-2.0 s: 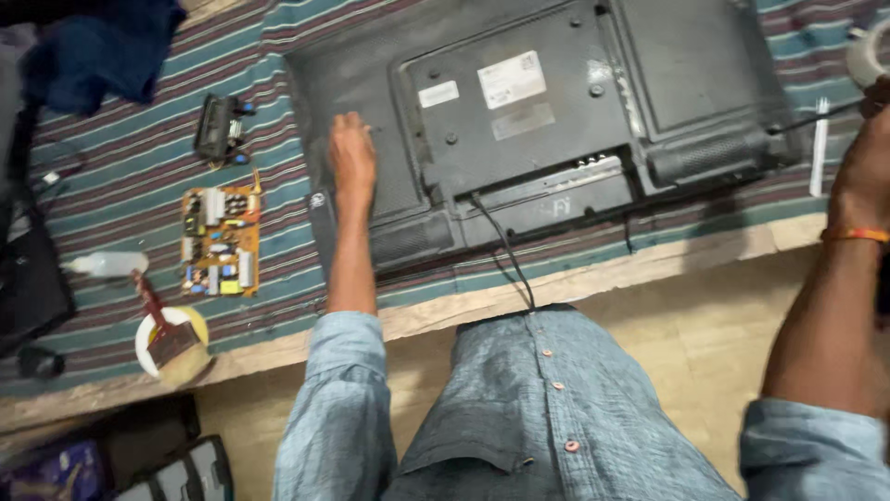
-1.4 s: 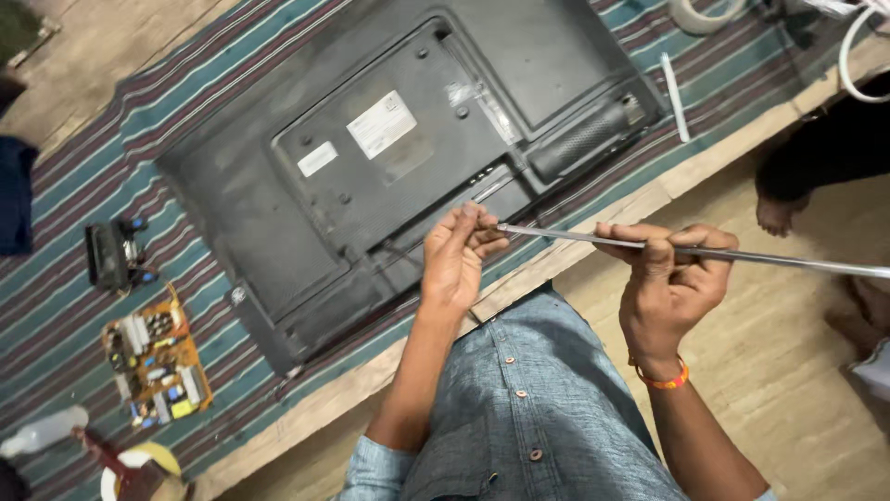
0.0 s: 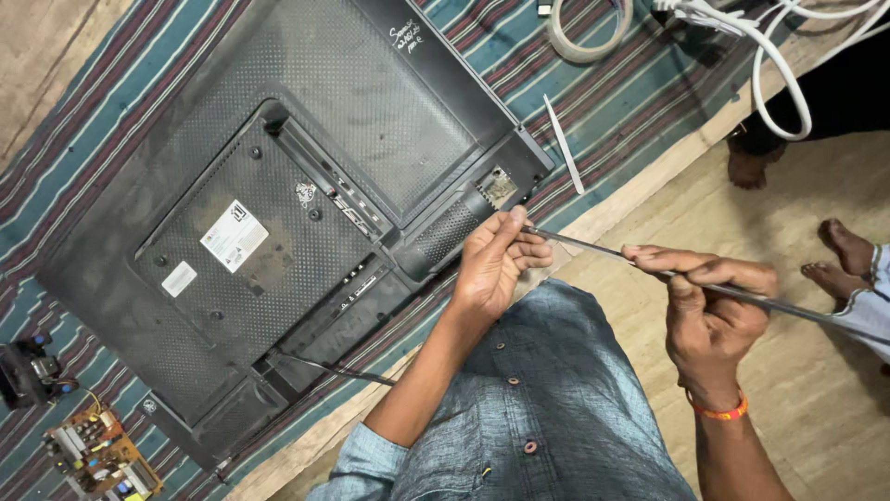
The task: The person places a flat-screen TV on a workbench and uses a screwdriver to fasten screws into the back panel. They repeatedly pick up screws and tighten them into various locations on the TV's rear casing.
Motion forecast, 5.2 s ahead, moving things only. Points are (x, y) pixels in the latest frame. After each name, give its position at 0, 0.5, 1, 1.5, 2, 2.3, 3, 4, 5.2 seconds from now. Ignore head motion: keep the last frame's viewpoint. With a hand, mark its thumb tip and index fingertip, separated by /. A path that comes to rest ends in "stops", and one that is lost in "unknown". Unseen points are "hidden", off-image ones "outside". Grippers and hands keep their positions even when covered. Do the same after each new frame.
long red-handled screwdriver: (765, 302) (718, 259) (712, 250) (701, 122) (668, 80) (656, 65) (654, 42) (634, 47) (588, 38)
small screw: (524, 227) (517, 194) (507, 191) (517, 129) hidden hidden hidden hidden hidden
left hand: (510, 211)/(523, 223) (504, 189)/(524, 189) (492, 181)/(514, 189) (464, 401)/(503, 386) (513, 491)/(526, 493) (533, 493)/outside (515, 309)/(520, 304) outside (256, 269)/(251, 263)
right hand: (677, 270)/(704, 273) (668, 243)/(686, 249) (632, 230)/(652, 225) (625, 112)/(633, 120) (575, 102)/(584, 100) (564, 97)/(577, 92) (549, 92)/(555, 79) (599, 60)/(593, 48) (543, 45)/(550, 48)

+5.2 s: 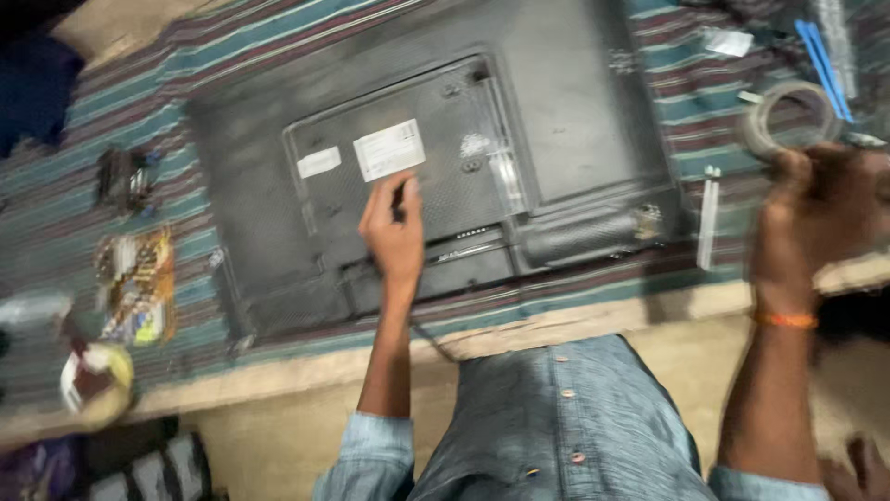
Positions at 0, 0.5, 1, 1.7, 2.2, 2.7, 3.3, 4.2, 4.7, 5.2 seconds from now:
long red-handled screwdriver: (827, 160) hidden hidden (715, 244) (689, 281) (617, 338) (515, 306) (454, 285) (433, 265) (463, 270)
small screw: hidden hidden hidden (481, 238) (485, 256) (456, 289) (392, 269) hidden hidden hidden
left hand: (413, 180)/(410, 173) (284, 205)/(275, 191) (269, 193)/(261, 186) (456, 240)/(457, 231) (466, 260)/(483, 255) (441, 279)/(454, 290) (432, 272)/(451, 293) (410, 282)/(427, 301) (409, 282)/(425, 301) (403, 284)/(421, 304)

